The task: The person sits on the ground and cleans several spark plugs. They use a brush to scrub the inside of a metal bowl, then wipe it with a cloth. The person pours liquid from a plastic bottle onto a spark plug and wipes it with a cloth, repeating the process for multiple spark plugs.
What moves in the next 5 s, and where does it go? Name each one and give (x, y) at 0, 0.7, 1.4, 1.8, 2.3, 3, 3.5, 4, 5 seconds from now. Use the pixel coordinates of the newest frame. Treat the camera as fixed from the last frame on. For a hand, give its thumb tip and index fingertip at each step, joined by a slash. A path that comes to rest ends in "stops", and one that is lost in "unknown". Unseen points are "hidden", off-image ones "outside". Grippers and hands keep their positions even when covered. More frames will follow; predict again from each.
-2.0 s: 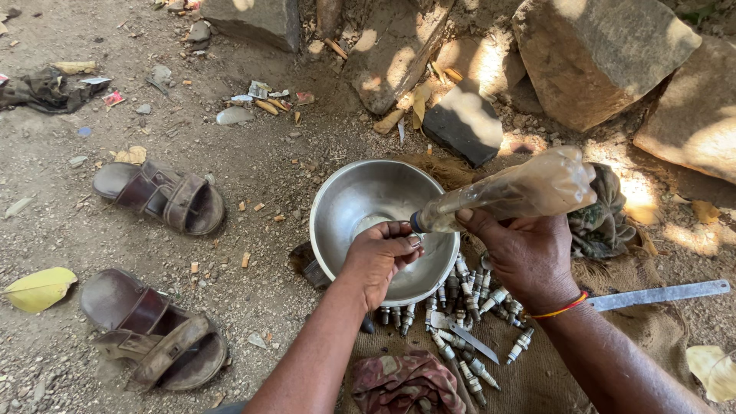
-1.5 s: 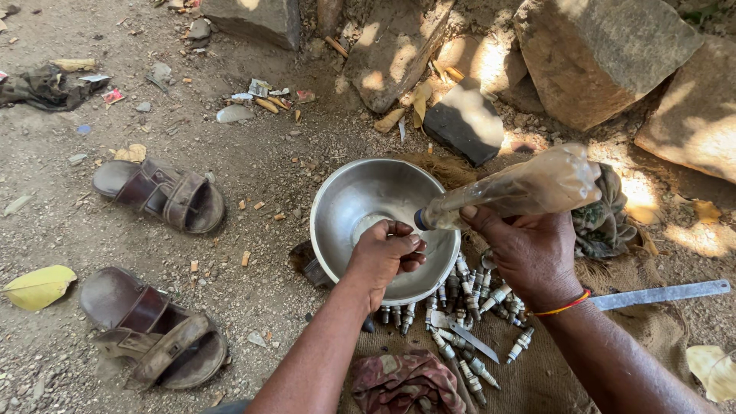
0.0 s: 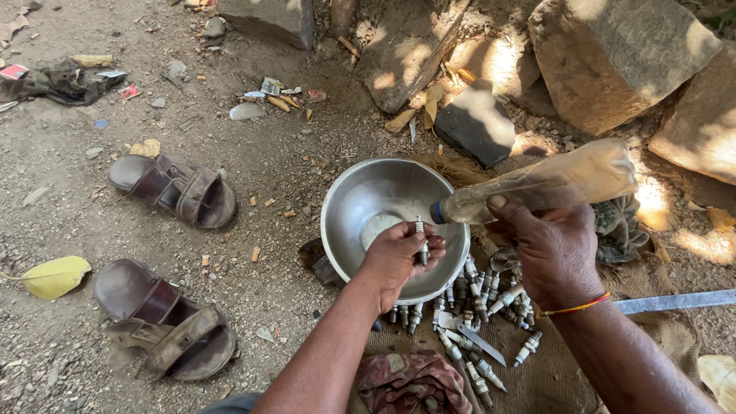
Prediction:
clear plastic bottle with blue cap: (538, 187) (542, 182) (542, 181) (530, 187) (524, 189) (518, 194) (539, 185) (536, 186) (702, 220)
spark plug: (421, 239) (420, 238) (426, 233) hidden hidden (423, 249) (428, 243) (425, 238) (406, 223)
left hand: (420, 234)/(431, 231) (417, 230)/(421, 225) (423, 228)/(434, 230) (427, 218)/(426, 246) (424, 230)/(432, 230) (435, 245)/(424, 221) (431, 245)/(426, 228) (431, 249)/(430, 229) (413, 229)/(405, 214)
right hand: (500, 198)/(505, 185) (490, 206)/(500, 190) (492, 205)/(506, 187) (483, 214)/(493, 193) (479, 213)/(491, 194) (477, 217)/(484, 201) (495, 206)/(512, 187) (488, 205)/(499, 186) (701, 237)/(714, 210)

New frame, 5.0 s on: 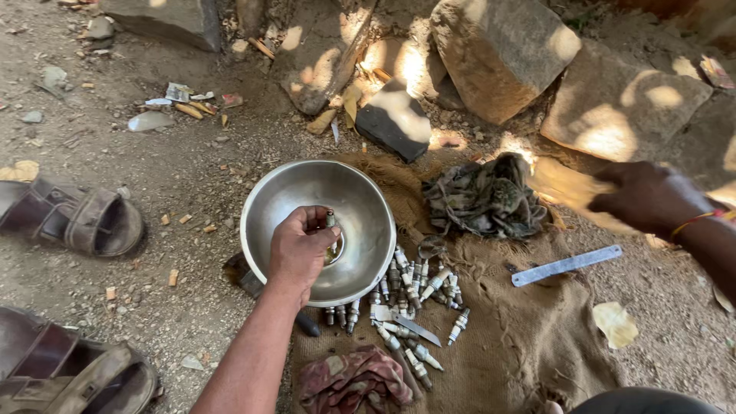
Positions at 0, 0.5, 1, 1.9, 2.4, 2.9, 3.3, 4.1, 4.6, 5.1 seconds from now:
clear plastic bottle with blue cap: (581, 192) (623, 219) stops
spark plug: (331, 225) (332, 223) (334, 227) (343, 234) (355, 234) (356, 243) (364, 248) (382, 260) (381, 256) (391, 261)
maroon patterned rag: (354, 381) (354, 381) (354, 381) (354, 381) (354, 381) (366, 378) (371, 308) (392, 312) (395, 313) (380, 302)
left hand: (339, 231)/(330, 217) (343, 231)/(333, 217) (342, 230)/(332, 215) (347, 228)/(338, 222) (346, 228)/(342, 220) (353, 230)/(342, 231) (371, 234)/(356, 247) (381, 245)/(368, 251) (378, 244)/(368, 249) (371, 253)/(372, 253)
right hand: (589, 206)/(597, 181) (637, 218)/(628, 215) (557, 227)/(546, 209) (361, 386)/(366, 375) (404, 305)/(406, 306) (368, 344)/(378, 343) (393, 265)/(393, 263) (399, 255)/(401, 254) (403, 253)/(401, 255) (389, 274)/(386, 249)

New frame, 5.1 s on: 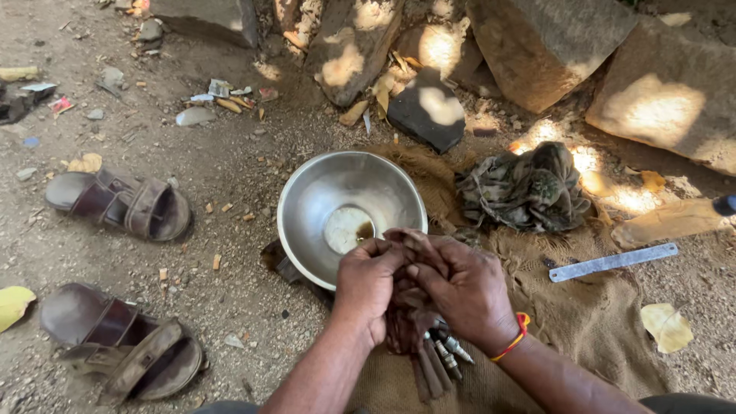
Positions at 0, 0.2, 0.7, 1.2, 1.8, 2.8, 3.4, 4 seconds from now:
spark plug: (421, 257) (425, 259) (433, 264) (451, 253) (424, 243) hidden hidden hidden
maroon patterned rag: (411, 297) (412, 294) (432, 288) (441, 283) (396, 272) (434, 270) (430, 269) (396, 260)
left hand: (401, 249)/(402, 249) (409, 247)/(413, 253) (422, 249)/(422, 256) (431, 289)/(425, 288) (370, 219)/(379, 227) (410, 245)/(413, 245) (404, 234)/(407, 243) (332, 201)/(346, 208)
right hand: (419, 270)/(417, 246) (420, 266)/(423, 249) (458, 225)/(436, 224) (470, 228)/(451, 220) (440, 245)/(428, 222) (445, 234)/(424, 231) (438, 241)/(422, 228) (438, 245)/(426, 235)

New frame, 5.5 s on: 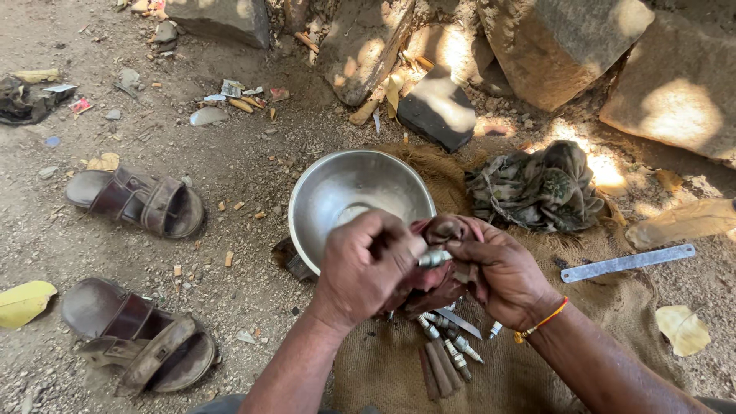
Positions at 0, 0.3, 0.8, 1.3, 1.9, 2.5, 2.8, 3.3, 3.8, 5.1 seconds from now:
spark plug: (435, 258) (444, 244) (422, 241) (403, 219) (419, 232) (430, 235) (427, 237) hidden hidden (443, 284)
maroon patterned rag: (435, 270) (440, 266) (438, 272) (440, 261) (447, 269) (458, 255) (454, 256) (440, 254) (447, 279) (452, 262)
left hand: (418, 246)/(403, 243) (438, 269)/(435, 239) (430, 253)/(427, 237) (395, 221)/(406, 208) (427, 239)/(428, 245) (412, 236)/(437, 235) (407, 225)/(418, 245) (417, 233)/(430, 247) (439, 254)/(435, 264) (455, 254)/(458, 260)
right hand: (451, 241)/(435, 224) (462, 236)/(451, 219) (469, 230)/(446, 230) (507, 207)/(464, 212) (442, 243)/(445, 241) (480, 215)/(468, 216) (483, 215)/(467, 211) (460, 242)/(451, 233) (449, 242)/(440, 252) (465, 228)/(451, 240)

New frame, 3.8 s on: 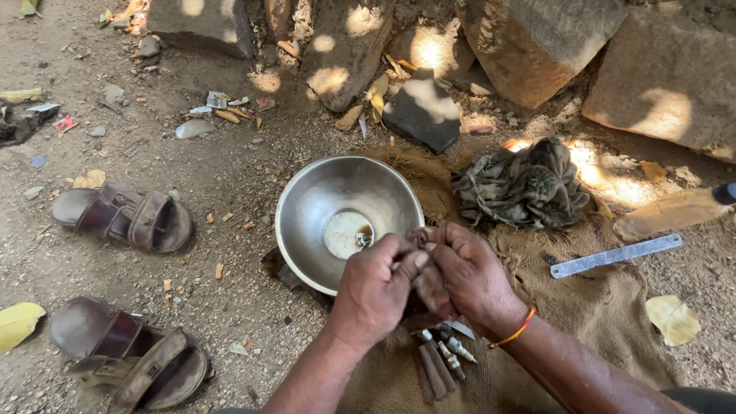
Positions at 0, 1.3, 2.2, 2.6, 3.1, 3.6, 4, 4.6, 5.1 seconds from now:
spark plug: hidden (425, 286) (402, 236) (403, 236) (427, 249) (423, 266) (426, 249) (428, 251) (423, 264)
maroon patterned rag: (428, 282) (432, 266) (346, 329) stops
short flat metal blade: (459, 327) (459, 327) hidden hidden (427, 234) (448, 211) (432, 224) (426, 234) (424, 229)
left hand: (421, 257)/(418, 267) (435, 256)/(440, 262) (397, 243)/(411, 230) (398, 240)/(415, 227) (426, 249)/(445, 247) (422, 249)/(441, 237) (419, 249)/(436, 241) (428, 250)/(444, 241) (422, 246)/(443, 243)
right hand: (431, 244)/(423, 254) (447, 229)/(434, 242) (455, 328)/(463, 316) (457, 294)/(461, 299) (447, 244)/(452, 234) (466, 225)/(469, 219) (446, 238)/(450, 230) (453, 240)/(455, 232) (445, 239)/(447, 228)

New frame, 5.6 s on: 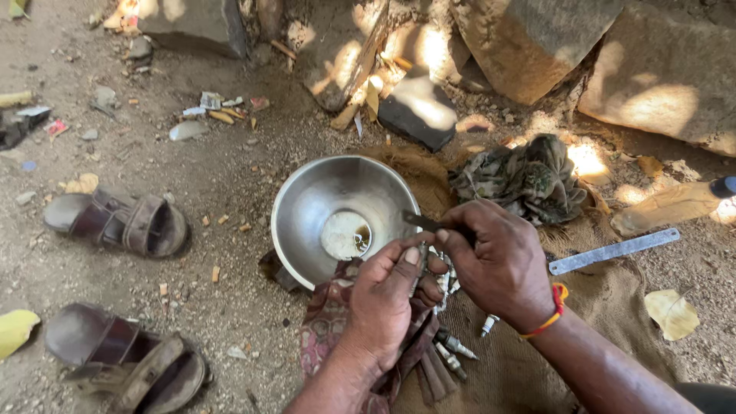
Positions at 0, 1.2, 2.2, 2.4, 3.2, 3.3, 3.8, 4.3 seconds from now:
spark plug: (421, 260) (414, 272) (408, 265) (401, 266) (418, 251) (418, 251) (418, 249) (412, 262)
short flat metal blade: (428, 223) (436, 222) (426, 220) (412, 234) (418, 235) (419, 237) (421, 230) (425, 233)
left hand: (417, 251)/(434, 241) (408, 251)/(424, 247) (404, 250)/(417, 249) (403, 247)/(415, 250) (415, 251)/(419, 247) (415, 252)/(421, 249) (415, 249)/(423, 244) (403, 246)/(416, 241)
right hand: (443, 229)/(446, 225) (448, 229)/(448, 227) (444, 236)/(445, 228) (438, 238)/(440, 229) (442, 245)/(442, 231) stops

